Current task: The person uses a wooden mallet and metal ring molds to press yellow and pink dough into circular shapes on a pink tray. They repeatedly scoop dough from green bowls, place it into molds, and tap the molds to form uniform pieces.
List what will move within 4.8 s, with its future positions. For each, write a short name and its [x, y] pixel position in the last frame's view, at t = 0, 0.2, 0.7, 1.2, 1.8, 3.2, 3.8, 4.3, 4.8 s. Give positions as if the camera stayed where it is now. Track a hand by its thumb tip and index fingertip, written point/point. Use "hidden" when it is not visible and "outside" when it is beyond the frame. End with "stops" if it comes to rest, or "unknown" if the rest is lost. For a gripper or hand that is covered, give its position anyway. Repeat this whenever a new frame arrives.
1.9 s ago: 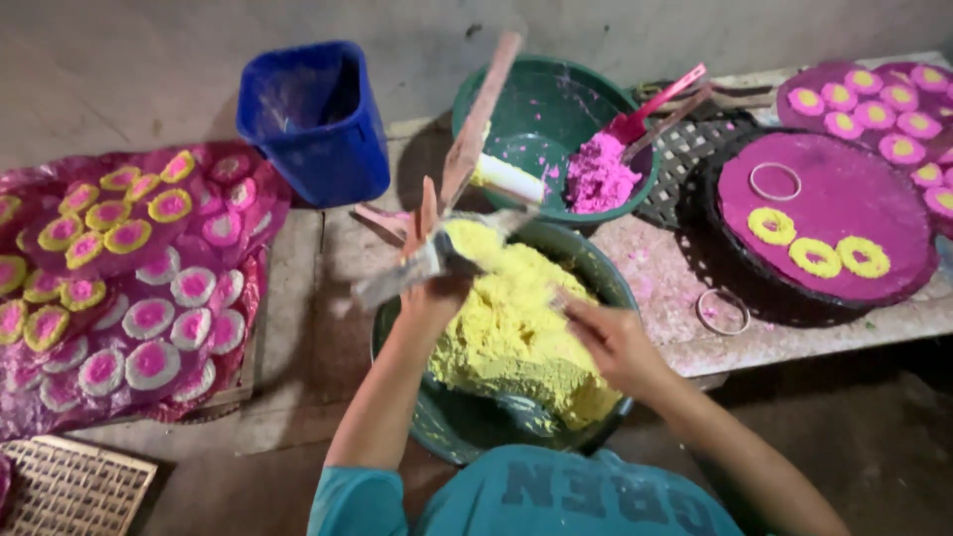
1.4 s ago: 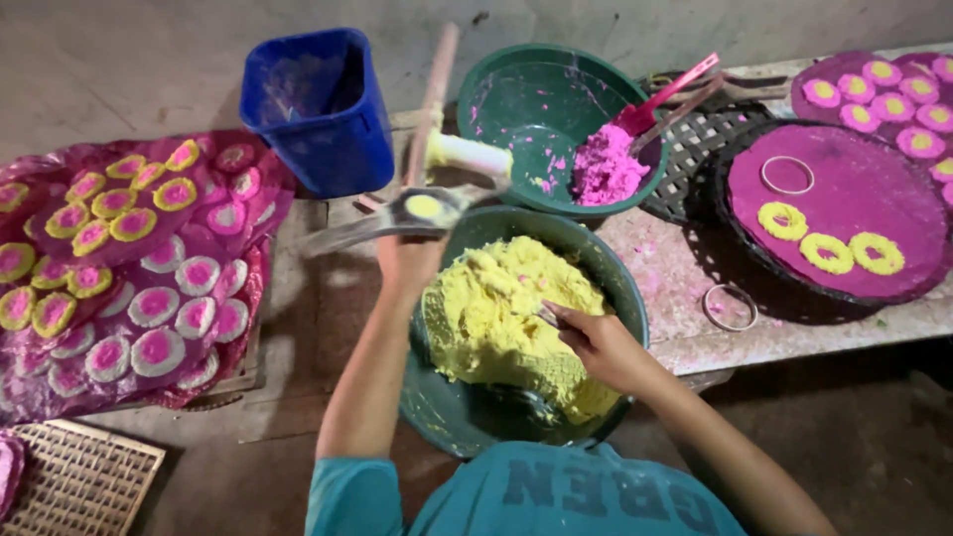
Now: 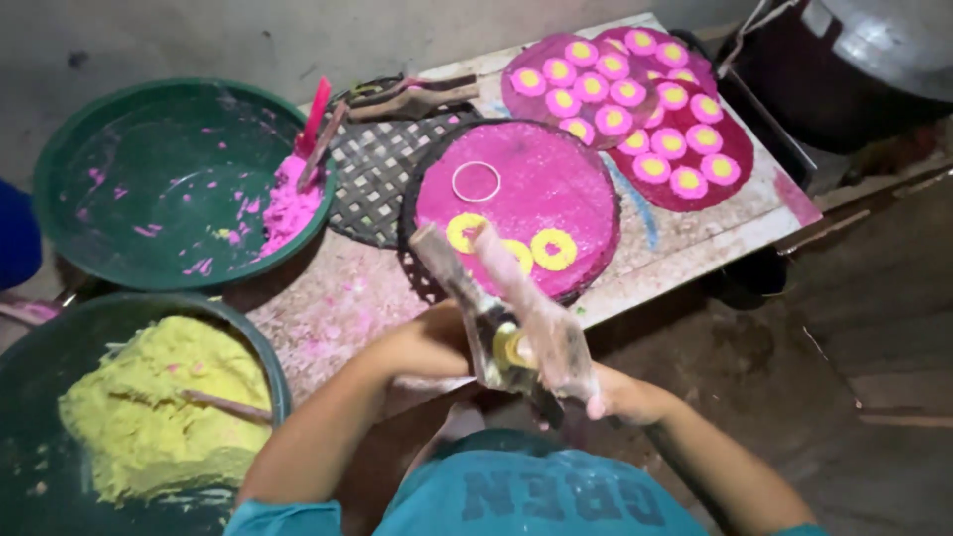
wooden dough press: [518, 339] [599, 279] [637, 234] [582, 192] [480, 240] [444, 197] [466, 169] [550, 165] [619, 186]
round pink-lined tray: [514, 211] [514, 211] [519, 219] [491, 195] [491, 195] [491, 195] [491, 195] [491, 195] [512, 212]
metal ring mold: [475, 182] [475, 182] [475, 182] [453, 212] [450, 221] [450, 221] [450, 221] [454, 223] [440, 252]
left hand: [488, 385]/[516, 340] [465, 217]/[461, 185] [439, 238]/[427, 224] [451, 268]/[451, 240] [387, 177]/[423, 158] [360, 158]/[372, 164] [406, 163]/[422, 155] [460, 262]/[453, 197] [416, 204]/[407, 183]
right hand: [591, 410]/[531, 390] [611, 373]/[569, 338] [618, 311]/[597, 284] [573, 260]/[556, 235] [543, 247]/[515, 285] [478, 200]/[493, 228] [497, 179]/[504, 188] [582, 190]/[554, 192] [639, 226]/[607, 217]

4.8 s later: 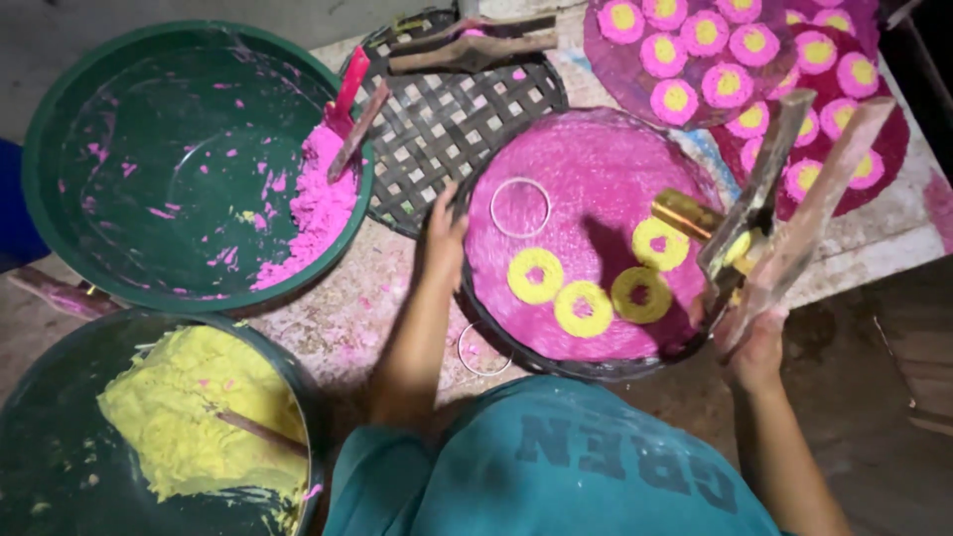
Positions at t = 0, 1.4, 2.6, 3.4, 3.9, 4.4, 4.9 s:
wooden dough press: [756, 238] [637, 240] [520, 274] [532, 267] [612, 223] [738, 264] [620, 524]
metal ring mold: [520, 207] [520, 207] [520, 207] [520, 207] [495, 292] [512, 241] [537, 212]
left hand: [469, 213]/[457, 180] [471, 309]/[423, 273] [406, 215]/[423, 233] [432, 207]/[441, 227] [498, 334]/[480, 256] [520, 289]/[502, 203] [636, 505]/[684, 463]
right hand: [782, 312]/[726, 269] [680, 301]/[627, 279] [565, 279]/[582, 306] [578, 268]/[594, 290] [667, 268]/[628, 281] [764, 329]/[697, 314] outside/[787, 518]

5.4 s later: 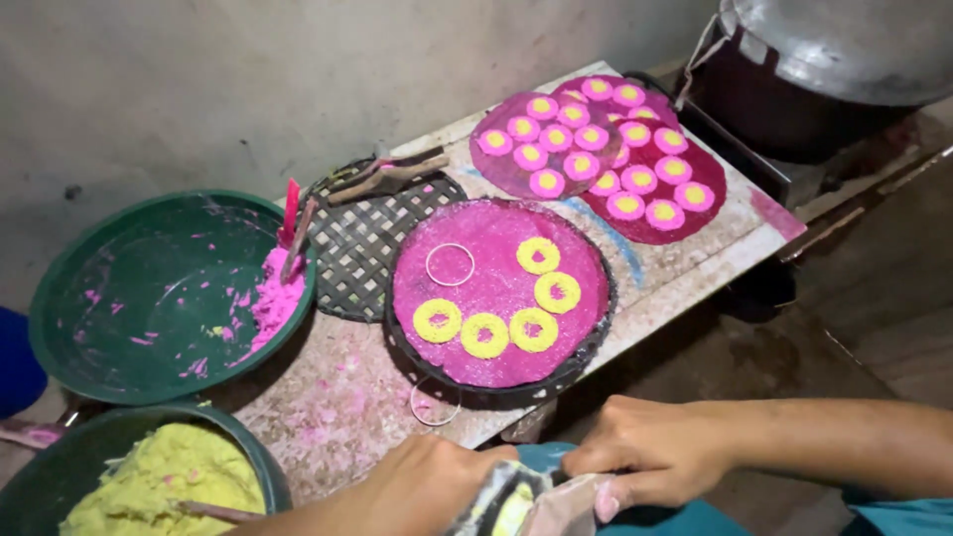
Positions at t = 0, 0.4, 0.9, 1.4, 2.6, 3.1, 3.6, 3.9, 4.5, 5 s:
wooden dough press: [533, 503] [527, 420] [529, 411] [426, 473] outside outside outside outside outside outside
wooden dough spatula: [220, 512] [220, 512] [220, 512] [220, 512] outside outside outside outside outside outside
left hand: [475, 502]/[518, 469] [442, 465]/[468, 442] [528, 475]/[524, 436] outside/[423, 513] outside outside outside outside/[186, 520] outside/[197, 528] outside
right hand: [607, 516]/[610, 490] [689, 384]/[680, 373] [660, 437]/[624, 455] [507, 522]/outside outside outside outside outside outside outside

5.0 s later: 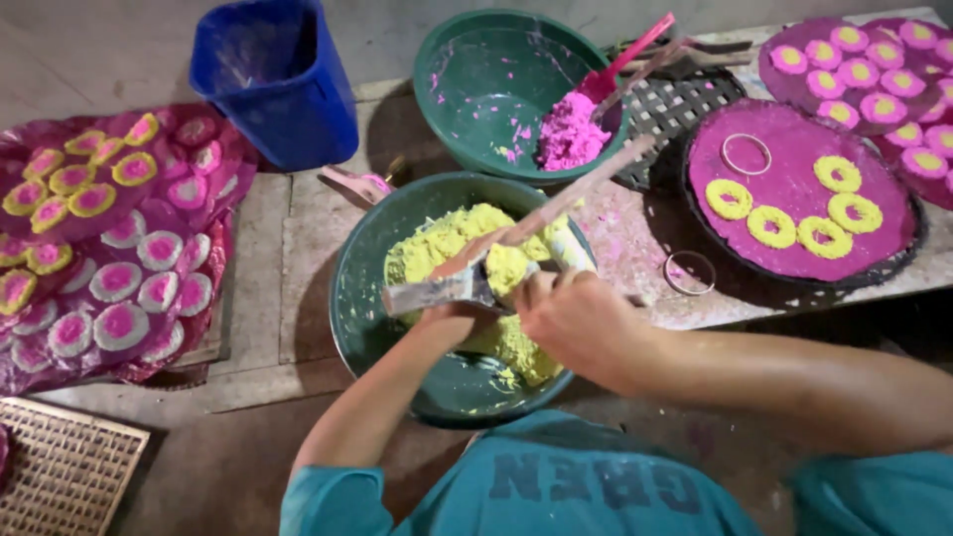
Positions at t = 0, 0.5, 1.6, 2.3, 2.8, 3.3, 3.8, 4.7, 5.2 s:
wooden dough press: [503, 256] [478, 254] [476, 195] [453, 164] [867, 243] [948, 197] [941, 200] [912, 205] [941, 195]
wooden dough spatula: [529, 280] [534, 268] [537, 232] [511, 284] [501, 274] stops
round pink-lined tray: [801, 194] [801, 194] [801, 194] [801, 194] [801, 194] [801, 194] [779, 195] [797, 183] [827, 134]
metal ring mold: [746, 155] [746, 155] [746, 155] [746, 155] [746, 155] [746, 155] [746, 155] [746, 155] [740, 189]
left hand: [522, 281]/[512, 235] [492, 269]/[481, 214] [502, 236]/[486, 188] [480, 242]/[481, 212] [759, 289]/[782, 258] [932, 228]/[928, 216] [725, 146]/[704, 108] [704, 230]/[670, 215] [728, 220]/[732, 208]
right hand: [553, 305]/[551, 291] [616, 293]/[587, 264] [563, 269]/[557, 236] [548, 287]/[551, 231] outside outside [952, 262]/[897, 233] [903, 258]/[880, 238] [925, 248]/[882, 227]

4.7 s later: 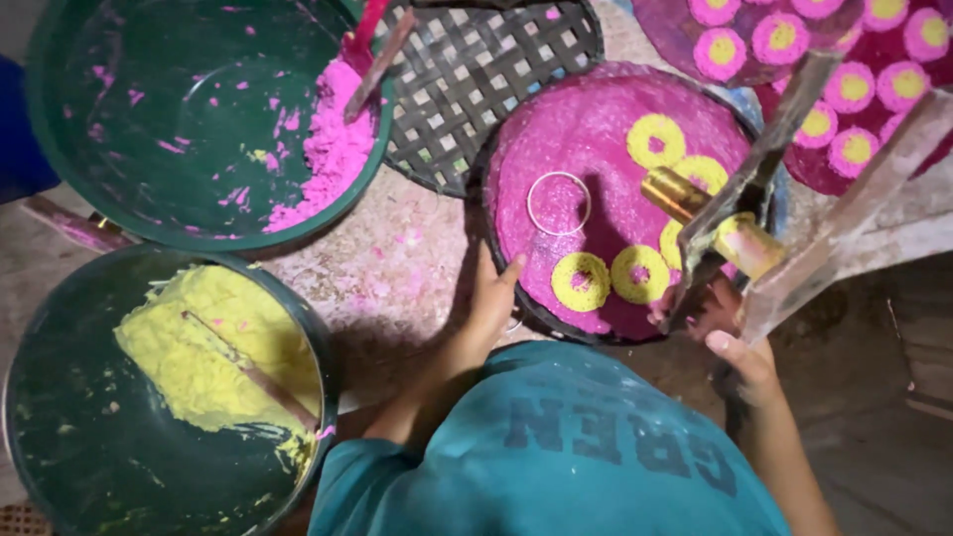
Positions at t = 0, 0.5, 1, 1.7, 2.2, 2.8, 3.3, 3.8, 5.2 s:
wooden dough press: [752, 246] [772, 260] [595, 274] [571, 218] [563, 200] [623, 167] [800, 218] [826, 246] [596, 178]
metal ring mold: [558, 203] [544, 228] [541, 237] [541, 237] [541, 237] [541, 237] [547, 236] [603, 205] [586, 215]
left hand: [524, 257]/[492, 229] [532, 269]/[537, 251] [497, 178]/[548, 128] [448, 140]/[476, 145] [454, 110]/[470, 125] [510, 118]/[549, 109] [538, 277]/[544, 188] [599, 244]/[611, 152] [500, 89]/[521, 118]
right hand: [715, 338]/[716, 277] [724, 355]/[705, 285] [691, 304]/[622, 321] [631, 249]/[636, 295] [611, 233]/[611, 258] [675, 213]/[671, 218] [840, 299]/[770, 239] [859, 329]/[770, 278] [635, 206]/[638, 216]

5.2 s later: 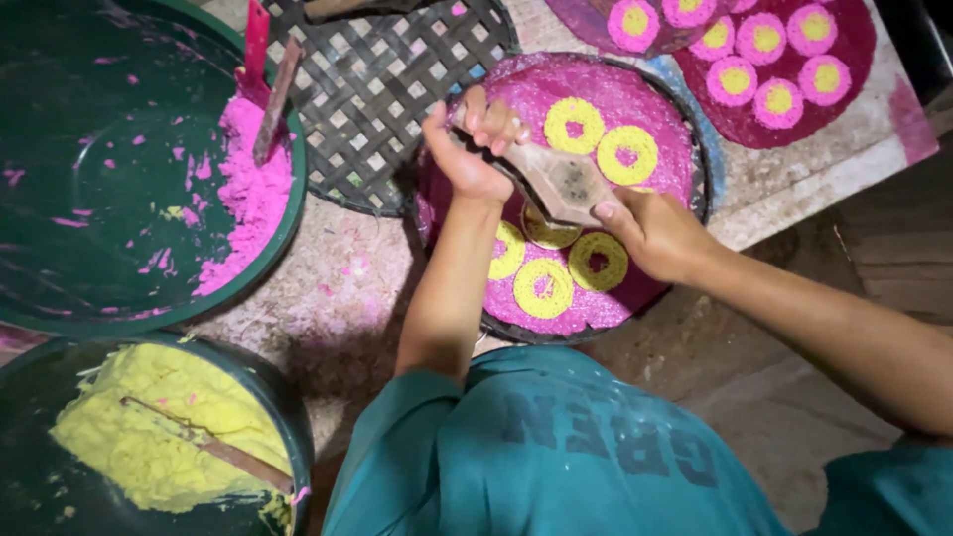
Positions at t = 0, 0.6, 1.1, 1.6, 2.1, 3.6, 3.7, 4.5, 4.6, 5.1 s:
wooden dough press: [554, 182] [772, 185] [827, 235] [695, 426] outside outside outside outside outside [418, 332]
wooden dough spatula: [217, 450] [217, 450] [217, 450] [217, 450] [217, 450] [219, 445] [190, 420] outside outside outside
metal ring mold: [551, 220] [564, 211] [546, 143] [546, 163] stops
left hand: [439, 105]/[467, 132] [579, 239]/[554, 153] [560, 187]/[529, 85] [706, 462]/[738, 388] [636, 535]/[662, 477] [70, 515]/[48, 505] [57, 533]/[32, 523] outside outside [407, 373]/[406, 328]
right hand: [599, 206]/[602, 213] [826, 242]/[760, 266] [847, 303]/[770, 280] [779, 418]/[798, 346] outside/[758, 523] [244, 444]/[233, 427] [224, 430]/[216, 399] outside/[360, 507] outside/[387, 520] outside

